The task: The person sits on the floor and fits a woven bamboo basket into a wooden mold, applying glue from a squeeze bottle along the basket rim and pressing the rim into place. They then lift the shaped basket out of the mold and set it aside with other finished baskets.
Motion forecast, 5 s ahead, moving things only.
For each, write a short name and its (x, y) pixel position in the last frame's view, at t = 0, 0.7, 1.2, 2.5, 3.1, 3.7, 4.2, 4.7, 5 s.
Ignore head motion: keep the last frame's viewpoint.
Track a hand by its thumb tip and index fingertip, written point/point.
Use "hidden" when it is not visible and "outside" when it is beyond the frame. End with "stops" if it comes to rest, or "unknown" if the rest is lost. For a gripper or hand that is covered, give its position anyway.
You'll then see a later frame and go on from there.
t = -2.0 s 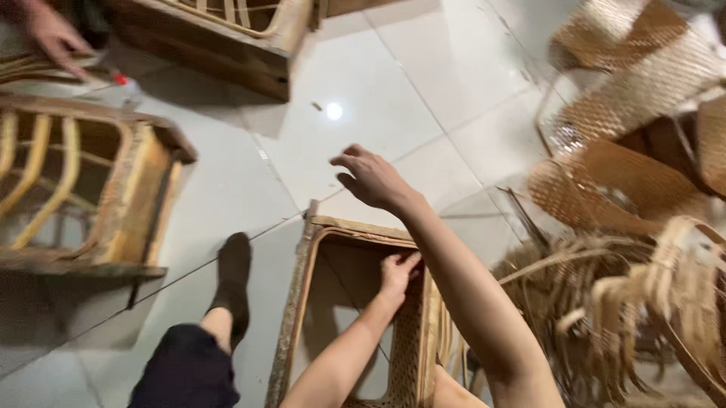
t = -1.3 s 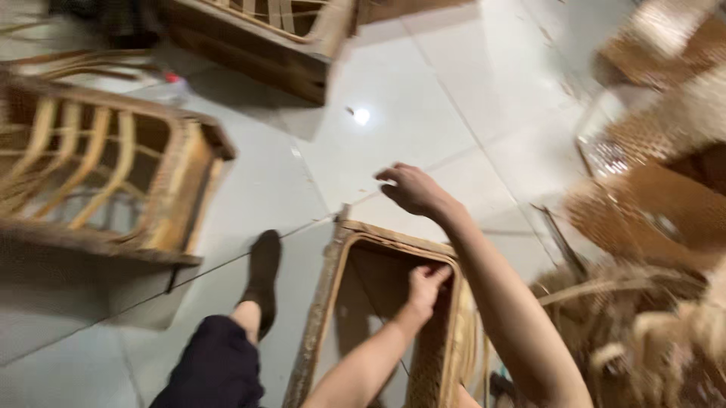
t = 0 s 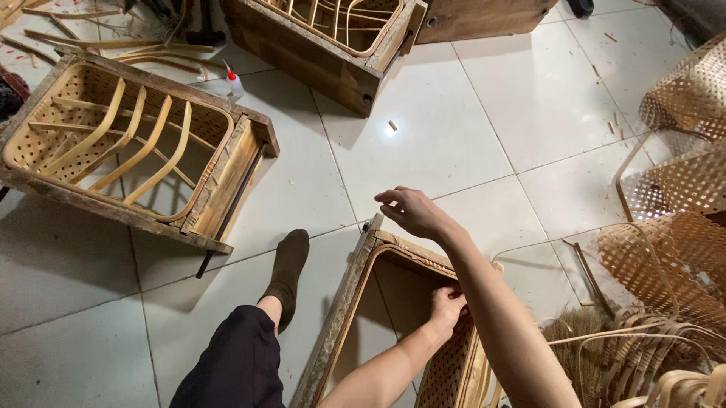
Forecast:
glue squeeze bottle with red cap: (235, 85) (235, 85) (235, 85) (514, 376) (508, 369) stops
left hand: (477, 285)/(476, 287) (478, 285)/(482, 292) (474, 297)/(488, 301) (436, 324)/(438, 319) (430, 326)/(431, 322) (419, 330)/(422, 329) (417, 330)/(418, 329) (416, 336)/(417, 334) (418, 338)/(418, 335)
right hand: (383, 207)/(378, 199) (381, 217)/(377, 210) (368, 196)/(379, 167) (478, 386)/(498, 360) stops

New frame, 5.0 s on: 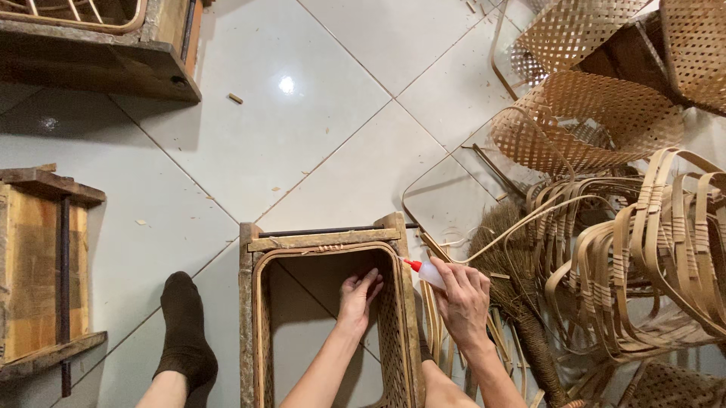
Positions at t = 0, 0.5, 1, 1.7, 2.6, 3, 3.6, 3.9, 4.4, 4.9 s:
glue squeeze bottle with red cap: (429, 272) (427, 271) (427, 272) (426, 271) (429, 276) (427, 273) (435, 276) (447, 263) (264, 123) (162, 145)
wooden mold with woven bamboo basket: (330, 326) (330, 326) (330, 326) (330, 326) (330, 326) (330, 326) (330, 326) (330, 326) (377, 283) (406, 246)
left hand: (374, 271)/(374, 268) (376, 275)/(372, 274) (375, 274)/(374, 271) (374, 276)/(375, 273) (374, 277)/(373, 276) (374, 278)/(374, 277) (375, 278)/(375, 278) (380, 280)/(383, 273) (323, 225)/(289, 205) (376, 253)/(338, 225)
right hand: (434, 288)/(436, 256) (430, 286)/(434, 255) (430, 287)/(436, 255) (431, 286)/(433, 256) (434, 289)/(437, 259) (433, 290)/(435, 258) (431, 289)/(439, 262) (437, 279)/(437, 258) (293, 143)/(299, 124) (182, 156)/(190, 135)

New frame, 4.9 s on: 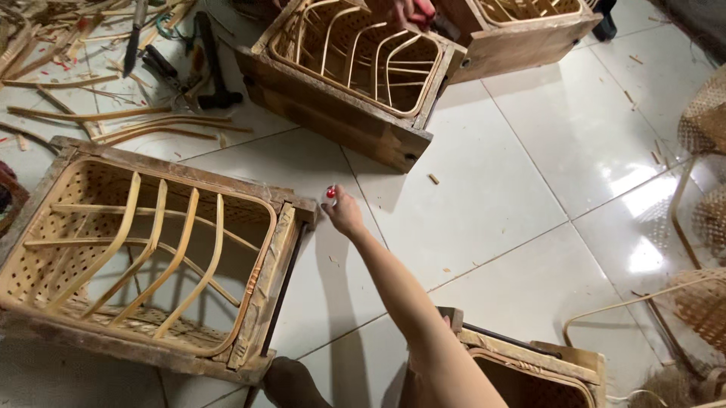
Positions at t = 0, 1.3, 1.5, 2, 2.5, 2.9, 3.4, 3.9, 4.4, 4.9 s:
wooden mold with woven bamboo basket: (516, 374) (447, 398) (447, 398) (361, 363) (319, 340) (332, 372) outside (376, 405) outside outside
small dark metal wrench: hidden hidden hidden hidden outside outside (536, 381) (537, 373) (539, 364) (535, 363)
left hand: (462, 359)/(433, 314) (398, 284)/(417, 258) (352, 321)/(370, 291) (321, 340)/(314, 312) (277, 326)/(266, 314) (289, 330)/(272, 319) (357, 282)/(345, 288) (352, 288)/(352, 290) (360, 293)/(343, 303) (360, 290)/(343, 298)
right hand: (316, 199)/(329, 184) outside outside outside outside outside (509, 370)/(520, 354) (465, 349)/(460, 333) (491, 325)/(497, 330) (470, 345)/(464, 336)

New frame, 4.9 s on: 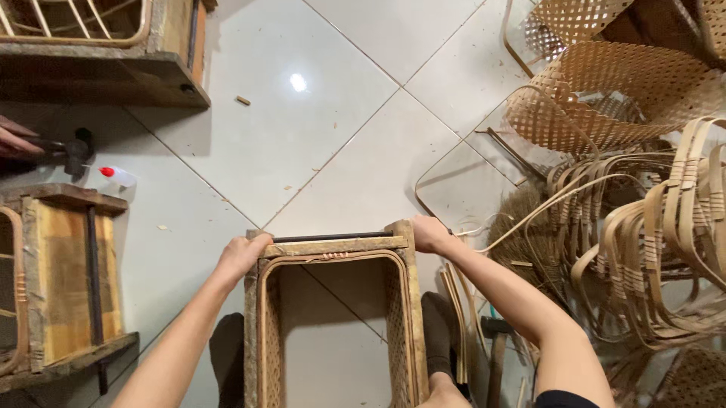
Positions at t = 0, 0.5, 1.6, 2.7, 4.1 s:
wooden mold with woven bamboo basket: (335, 329) (334, 329) (330, 231) (323, 195) (334, 190)
small dark metal wrench: (436, 232) (435, 232) (408, 216) (416, 294) (445, 291)
left hand: (268, 238)/(262, 251) (269, 235)/(261, 251) (267, 236)/(242, 199) (270, 316)/(262, 318) (280, 306)/(269, 316)
right hand: (387, 241)/(383, 234) (393, 218)/(397, 221) (390, 227)/(403, 197) (416, 302)/(411, 291) (410, 285)/(412, 282)

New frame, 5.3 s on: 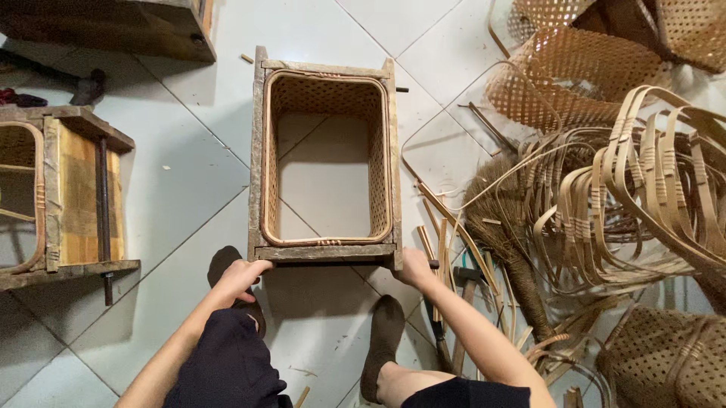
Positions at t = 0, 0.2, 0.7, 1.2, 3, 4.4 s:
wooden mold with woven bamboo basket: (327, 161) (330, 161) (325, 165) (314, 169) (276, 175) (289, 180)
small dark metal wrench: (429, 264) (426, 264) (412, 267) (397, 270) (408, 278) (415, 279)
left hand: (270, 262)/(266, 272) (270, 263)/(265, 270) (264, 265)/(252, 276) (252, 268)/(238, 272) (234, 258)/(212, 264) (252, 255)/(229, 255)
right hand: (392, 263)/(396, 263) (395, 261)/(396, 257) (392, 282)/(392, 264) (393, 281)/(394, 250) (380, 277)/(377, 263) (386, 301)/(380, 269)

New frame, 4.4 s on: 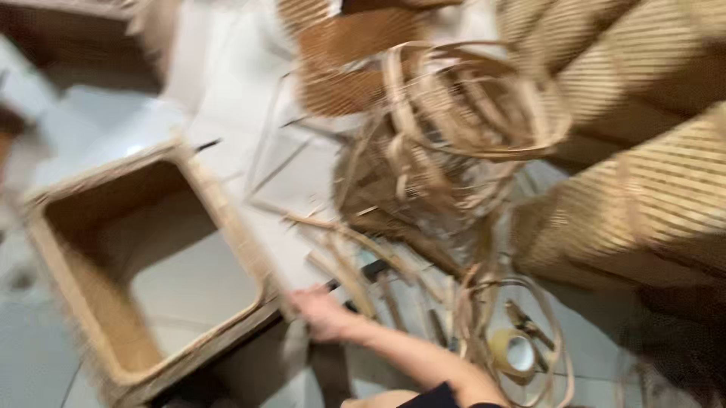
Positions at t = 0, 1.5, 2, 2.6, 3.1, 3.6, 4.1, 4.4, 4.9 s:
small dark metal wrench: (326, 287) (300, 309) (302, 304) (298, 305) (301, 305) stops
left hand: (152, 372)/(128, 389) outside outside outside outside outside outside outside outside
right hand: (310, 324)/(289, 300) (308, 294)/(300, 302) (303, 297)/(294, 283) (302, 300)/(292, 290) (306, 299)/(291, 290) (303, 289)/(291, 285) (306, 290)/(298, 287) (301, 293)/(290, 287) (302, 289)/(291, 289)

